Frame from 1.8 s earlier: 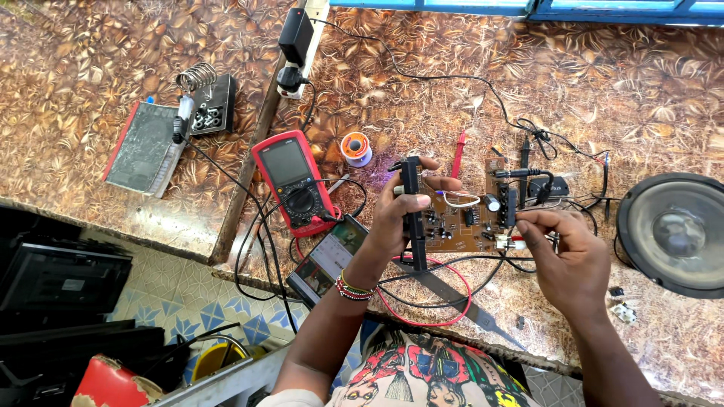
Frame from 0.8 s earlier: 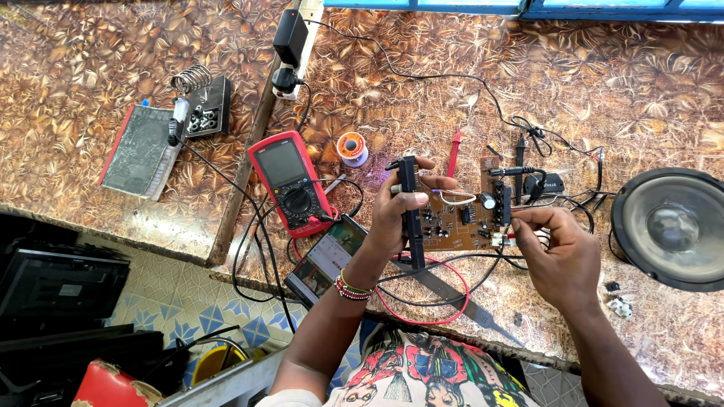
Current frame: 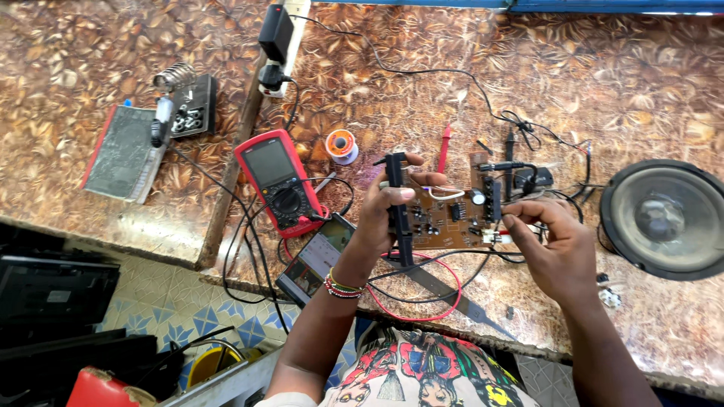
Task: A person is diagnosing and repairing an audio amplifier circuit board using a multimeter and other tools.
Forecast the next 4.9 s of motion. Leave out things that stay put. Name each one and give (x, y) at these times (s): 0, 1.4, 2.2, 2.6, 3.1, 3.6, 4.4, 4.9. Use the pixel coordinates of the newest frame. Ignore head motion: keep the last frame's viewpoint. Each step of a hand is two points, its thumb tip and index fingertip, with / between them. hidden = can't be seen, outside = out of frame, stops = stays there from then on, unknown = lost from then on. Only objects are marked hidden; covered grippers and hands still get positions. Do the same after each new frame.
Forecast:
right hand: (508, 218)/(507, 212) (505, 222)/(508, 213) (504, 219)/(508, 210) (505, 219)/(505, 214) (503, 220)/(503, 216) (501, 224)/(504, 210) stops

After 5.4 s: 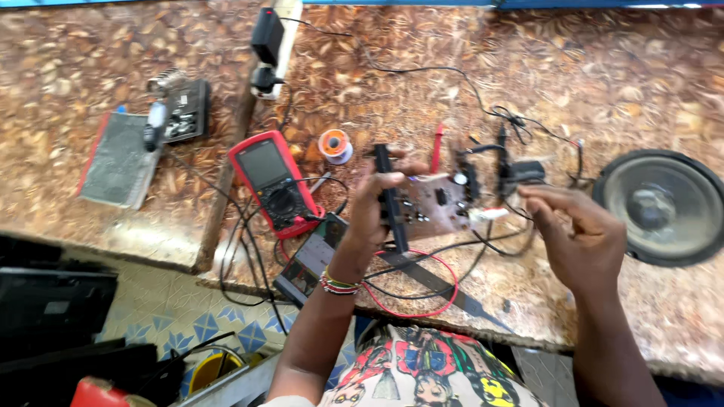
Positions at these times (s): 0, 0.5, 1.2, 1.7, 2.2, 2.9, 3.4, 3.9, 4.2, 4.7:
brown amplifier circuit board with black front panel: (430, 200) (426, 196) (424, 200) (427, 196) (415, 194) (433, 197) stops
round black speaker driver: (659, 208) (659, 208) (619, 207) (628, 199) (644, 186) (673, 208) stops
left hand: (400, 180)/(407, 155) (399, 175)/(390, 153) (402, 183)/(380, 166) (407, 177)/(387, 170) (403, 178)/(367, 162) (426, 175)/(374, 163) (430, 180)/(376, 162) (416, 173)/(402, 151) stops
right hand: (526, 203)/(520, 201) (603, 196)/(612, 186) (605, 216)/(608, 202) unknown

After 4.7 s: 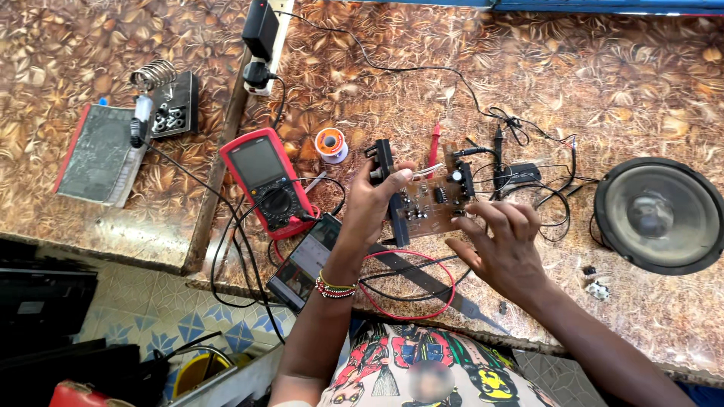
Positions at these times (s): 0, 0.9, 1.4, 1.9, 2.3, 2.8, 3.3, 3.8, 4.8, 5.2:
round black speaker driver: (658, 215) (658, 215) (658, 215) (658, 215) (658, 215) (666, 201) (685, 195) (688, 194) (691, 203) (692, 202)
right hand: (450, 238)/(459, 217) (442, 237)/(446, 227) (509, 196)/(503, 182) (504, 194)/(498, 175) (522, 190)/(527, 169) (602, 234)/(640, 190) (688, 195)/(711, 184) (705, 203)/(722, 190) (639, 248)/(691, 208) (620, 234)/(664, 205)

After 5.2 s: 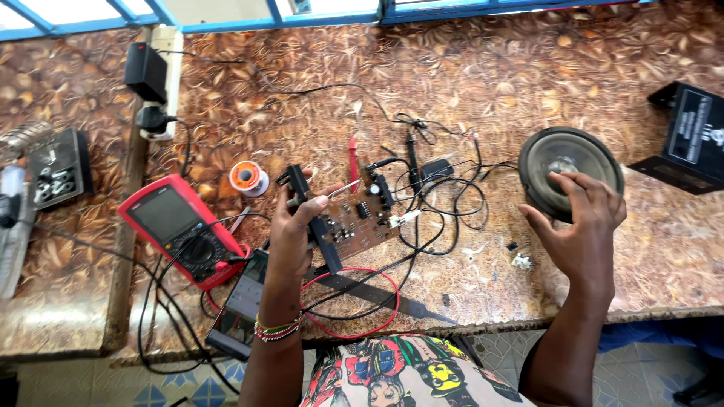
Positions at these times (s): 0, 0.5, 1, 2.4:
right hand: (524, 212)/(552, 178) (503, 202)/(536, 166) (516, 192)/(539, 172) (596, 183)/(604, 170)

